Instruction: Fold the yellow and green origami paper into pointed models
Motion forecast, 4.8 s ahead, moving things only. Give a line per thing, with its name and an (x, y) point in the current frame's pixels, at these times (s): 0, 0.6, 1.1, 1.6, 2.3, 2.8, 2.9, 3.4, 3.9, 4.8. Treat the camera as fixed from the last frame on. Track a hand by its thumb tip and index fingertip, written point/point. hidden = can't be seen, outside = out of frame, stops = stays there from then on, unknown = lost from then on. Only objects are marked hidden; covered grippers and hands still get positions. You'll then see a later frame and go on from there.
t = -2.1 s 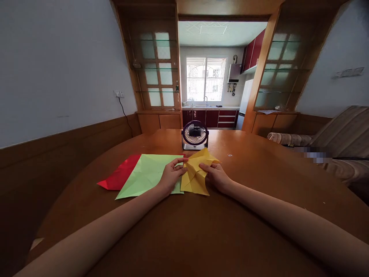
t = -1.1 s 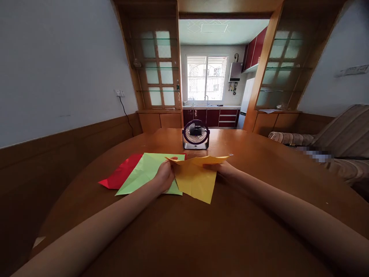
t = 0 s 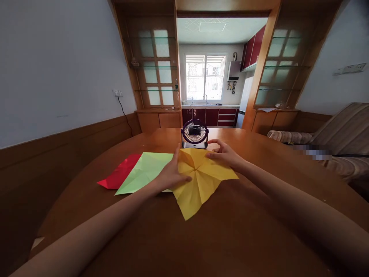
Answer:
yellow origami paper: (197, 175) (195, 164) (196, 164) (155, 168) (159, 175) (155, 175) (154, 175) (146, 169) stops
left hand: (189, 176)/(183, 148) (185, 164)/(185, 152) (175, 151)/(177, 155) (144, 155)/(144, 155) (162, 164)/(158, 157) (152, 165)/(141, 158) (148, 166)/(138, 158) (141, 143)/(141, 141) (204, 178)/(203, 178) (173, 170)/(171, 162)
right hand: (207, 155)/(207, 144) (204, 161)/(203, 150) (213, 148)/(213, 150) (177, 161)/(174, 164) (159, 175)/(170, 161) (161, 179)/(171, 162) (163, 179)/(173, 162) (189, 175)/(187, 176) (215, 175)/(211, 174) (212, 174)/(209, 175)

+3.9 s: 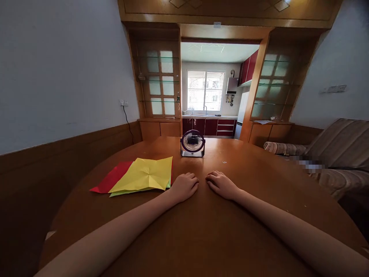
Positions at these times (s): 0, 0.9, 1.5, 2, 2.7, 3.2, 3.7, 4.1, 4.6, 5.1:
yellow origami paper: (147, 175) (147, 175) (147, 175) (147, 175) (148, 171) (152, 169) (175, 168) (185, 172) (185, 176) (190, 176)
left hand: (199, 184)/(198, 184) (171, 176)/(169, 168) (174, 185)/(174, 176) (176, 188)/(175, 176) (174, 177)/(168, 185) (175, 166)/(166, 175) (197, 173)/(190, 180) (174, 164)/(173, 174) (165, 173)/(166, 176) (173, 184)/(178, 176)
right hand: (209, 182)/(206, 180) (207, 181)/(204, 181) (198, 181)/(192, 181) (198, 181)/(192, 181) (198, 180)/(193, 181) (198, 181)/(194, 181) (198, 180)/(191, 170) (199, 183)/(193, 181) (202, 185)/(194, 182) (208, 187)/(200, 184)

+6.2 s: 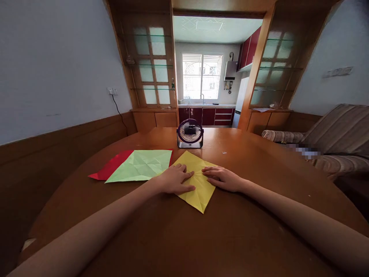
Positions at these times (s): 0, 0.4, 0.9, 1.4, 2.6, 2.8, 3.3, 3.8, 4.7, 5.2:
yellow origami paper: (193, 178) (193, 178) (195, 178) (194, 178) (194, 178) (197, 177) (200, 177) (201, 173) (200, 171) (206, 170)
left hand: (196, 187)/(195, 174) (193, 187)/(193, 175) (192, 187)/(194, 174) (194, 187)/(197, 174) (184, 184)/(188, 176) (178, 182)/(182, 179) (175, 185)/(178, 181) (174, 181)/(177, 183) (177, 178)/(174, 176) (207, 173)/(206, 165)
right hand: (208, 180)/(201, 176) (209, 178)/(204, 177) (204, 180)/(195, 174) (202, 181)/(195, 174) (207, 186)/(202, 169) (212, 186)/(206, 168) (228, 183)/(219, 168) (229, 179)/(220, 176) (223, 167)/(225, 171) (224, 167)/(222, 169)

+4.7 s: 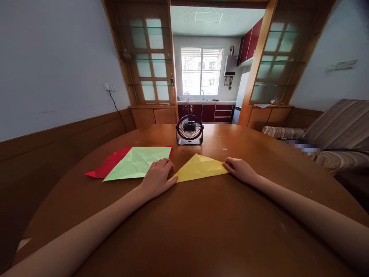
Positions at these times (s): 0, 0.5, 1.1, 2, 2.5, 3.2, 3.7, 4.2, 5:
left hand: (176, 176)/(173, 173) (207, 170)/(206, 162) (206, 170)/(205, 160) (194, 176)/(195, 164) (194, 176)/(194, 165) (203, 174)/(195, 166) (195, 180)/(188, 159) (176, 186)/(176, 160) (189, 183)/(187, 164)
right hand: (223, 164)/(225, 168) (224, 164)/(223, 166) (205, 171)/(203, 162) (208, 174)/(206, 162) (229, 170)/(226, 159) (222, 178)/(212, 173) (222, 179)/(214, 175) (231, 168)/(230, 174) (236, 165)/(236, 170)

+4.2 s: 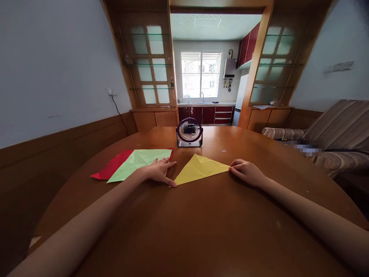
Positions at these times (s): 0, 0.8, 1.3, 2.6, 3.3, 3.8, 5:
left hand: (176, 187)/(176, 162) (189, 183)/(187, 166) (185, 177)/(185, 177) (197, 196)/(201, 185) (196, 198)/(200, 184) (194, 201)/(200, 183) (190, 183)/(197, 183)
right hand: (230, 169)/(229, 175) (234, 166)/(235, 171) (223, 169)/(220, 161) (226, 172)/(217, 171) (224, 184)/(214, 176) (227, 186)/(216, 175) (226, 202)/(210, 176)

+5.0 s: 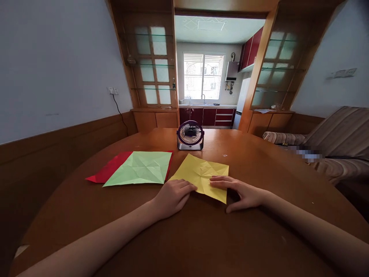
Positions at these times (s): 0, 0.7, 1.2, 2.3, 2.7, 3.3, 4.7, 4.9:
left hand: (189, 191)/(197, 190) (191, 198)/(198, 190) (192, 186)/(195, 188) (188, 182)/(180, 162) (191, 190)/(198, 189) (199, 200)/(204, 191) (181, 178)/(182, 179) (187, 178)/(184, 164)
right hand: (227, 212)/(210, 184) (223, 194)/(212, 191) (237, 191)/(225, 181) (222, 171)/(222, 164) (217, 187)/(208, 183) (219, 196)/(211, 190) (233, 183)/(235, 191) (234, 183)/(234, 190)

